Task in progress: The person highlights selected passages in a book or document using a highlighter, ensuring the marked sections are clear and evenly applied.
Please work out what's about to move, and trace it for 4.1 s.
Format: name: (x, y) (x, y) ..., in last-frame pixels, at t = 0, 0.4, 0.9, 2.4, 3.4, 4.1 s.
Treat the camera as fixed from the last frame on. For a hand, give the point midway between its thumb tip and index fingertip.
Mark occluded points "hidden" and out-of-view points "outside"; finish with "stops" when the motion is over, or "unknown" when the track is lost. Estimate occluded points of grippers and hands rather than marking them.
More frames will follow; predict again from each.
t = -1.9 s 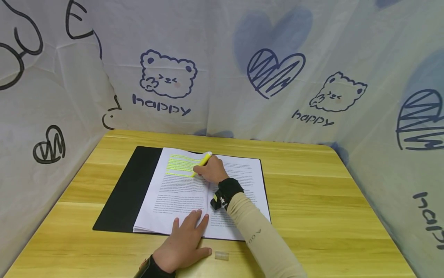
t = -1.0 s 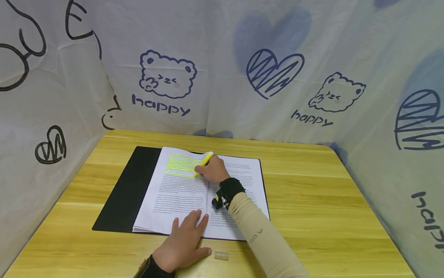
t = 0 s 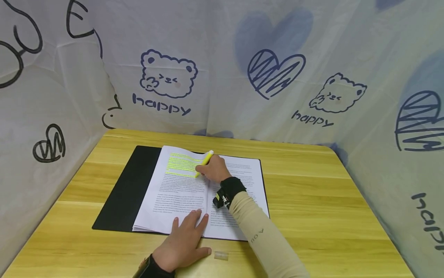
yellow highlighter: (205, 163) (205, 163) (205, 163) (213, 161) (218, 156) (197, 158)
right hand: (200, 168) (200, 168) (201, 167) (206, 163) (210, 156) (190, 161)

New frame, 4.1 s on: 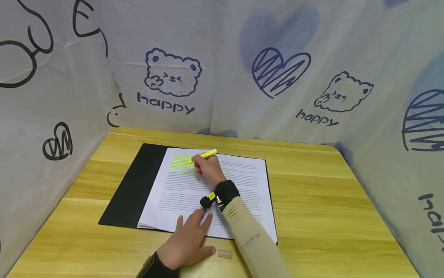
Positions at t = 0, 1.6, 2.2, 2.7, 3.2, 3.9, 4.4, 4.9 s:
yellow highlighter: (201, 157) (182, 163) stops
right hand: (194, 160) (178, 167) stops

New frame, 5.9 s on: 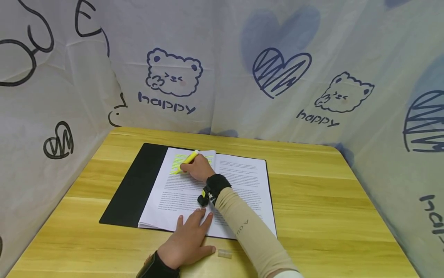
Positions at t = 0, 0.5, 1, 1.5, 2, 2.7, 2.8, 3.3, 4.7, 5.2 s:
yellow highlighter: (187, 162) (188, 162) (189, 162) (190, 162) (192, 162) (193, 161) (193, 161) (194, 161) (197, 162) (198, 162)
right hand: (183, 167) (185, 166) (186, 166) (187, 166) (188, 166) (189, 166) (189, 166) (190, 166) (193, 167) (194, 166)

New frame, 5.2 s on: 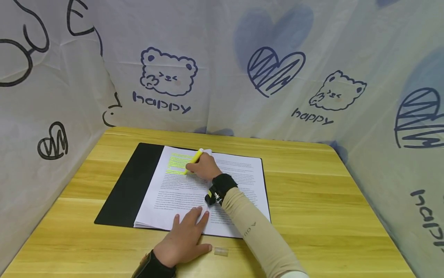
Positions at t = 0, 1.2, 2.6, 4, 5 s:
yellow highlighter: (194, 161) (196, 161) (200, 162) stops
right hand: (190, 166) (192, 166) (195, 167) (199, 167) (200, 167)

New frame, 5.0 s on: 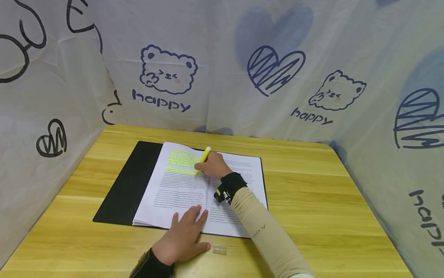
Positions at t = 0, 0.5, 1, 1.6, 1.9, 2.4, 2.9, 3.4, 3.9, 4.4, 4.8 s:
yellow highlighter: (203, 160) (202, 160) (203, 159) (203, 159) (203, 159) (207, 158) (224, 160) (222, 157) (207, 158) (183, 160) (179, 160)
right hand: (199, 165) (199, 165) (200, 164) (200, 164) (200, 164) (204, 163) (216, 161) (215, 157) (199, 160) (179, 162) (175, 162)

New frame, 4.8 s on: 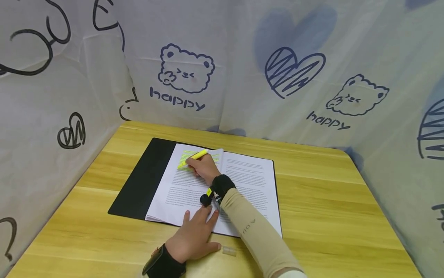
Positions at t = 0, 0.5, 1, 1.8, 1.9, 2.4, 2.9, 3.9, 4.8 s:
right hand: (188, 161) (186, 162) (186, 163) (189, 163) (189, 163) (190, 163) (191, 164) (194, 164) (197, 164)

